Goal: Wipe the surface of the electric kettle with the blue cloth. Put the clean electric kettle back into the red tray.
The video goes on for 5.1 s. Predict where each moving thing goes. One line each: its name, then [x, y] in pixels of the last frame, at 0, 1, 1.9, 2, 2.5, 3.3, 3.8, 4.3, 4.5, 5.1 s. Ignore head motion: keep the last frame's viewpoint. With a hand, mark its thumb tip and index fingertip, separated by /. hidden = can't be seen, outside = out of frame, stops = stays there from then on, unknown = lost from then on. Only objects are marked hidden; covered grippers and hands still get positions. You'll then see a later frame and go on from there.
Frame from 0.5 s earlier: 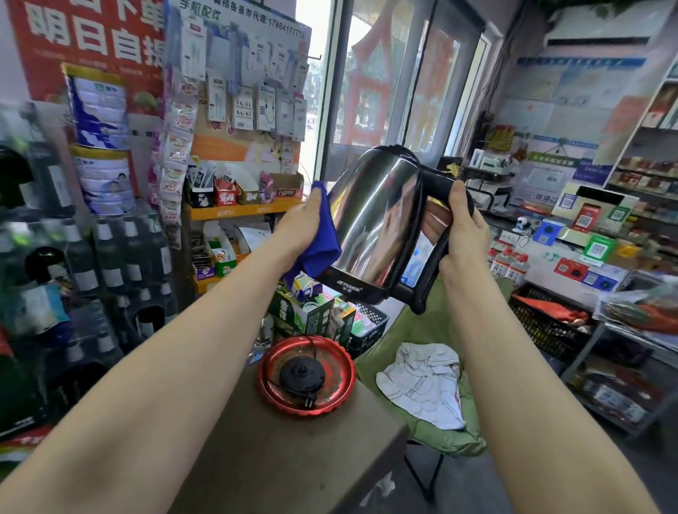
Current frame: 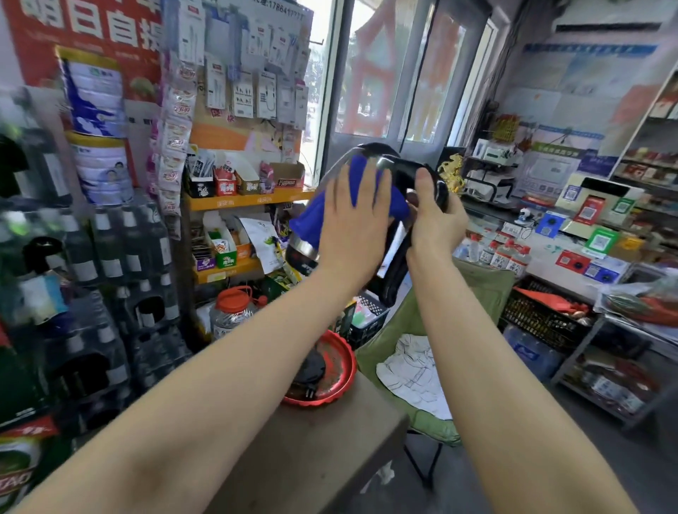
stainless steel electric kettle: [362, 217] [360, 219] [345, 208] [353, 220] [336, 275] [289, 407] [306, 380] [301, 333] [303, 333] [311, 333]
blue cloth: [339, 207] [287, 237] [325, 233] [327, 205] [318, 286] [237, 503] stops
left hand: [382, 217]/[374, 174] [297, 193]/[302, 215] [360, 251]/[363, 213] [356, 211]/[345, 172] [314, 282]/[308, 256] [272, 403]/[266, 405] [298, 391]/[277, 366] [309, 349]/[276, 333] [305, 349]/[272, 329] [316, 348]/[282, 325]
right hand: [420, 166]/[415, 188] [432, 184]/[415, 198] [400, 173]/[402, 186] [392, 171]/[396, 188] [368, 226]/[374, 246] [315, 370]/[322, 375] [332, 352]/[335, 351] [326, 323]/[323, 313] [326, 320]/[325, 312] [338, 328]/[339, 321]

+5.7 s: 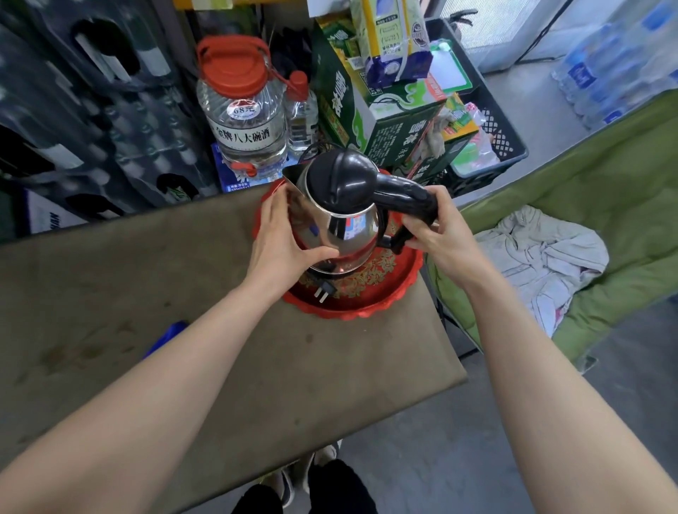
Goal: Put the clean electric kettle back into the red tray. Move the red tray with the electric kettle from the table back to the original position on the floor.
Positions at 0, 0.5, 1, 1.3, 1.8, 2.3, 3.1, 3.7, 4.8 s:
stainless steel electric kettle: [339, 212] [333, 211] [324, 217] [318, 237] [205, 347] outside hidden hidden hidden
round red tray: [341, 256] [341, 256] [341, 249] [340, 263] [274, 367] outside hidden hidden hidden
left hand: [340, 251]/[286, 182] [299, 265]/[243, 242] [283, 286]/[260, 271] [276, 306]/[255, 286] [166, 484]/[115, 461] outside unknown
right hand: [404, 215]/[410, 203] [431, 220]/[430, 193] [405, 206]/[400, 192] [403, 222]/[399, 202] [353, 283]/[340, 256] outside unknown

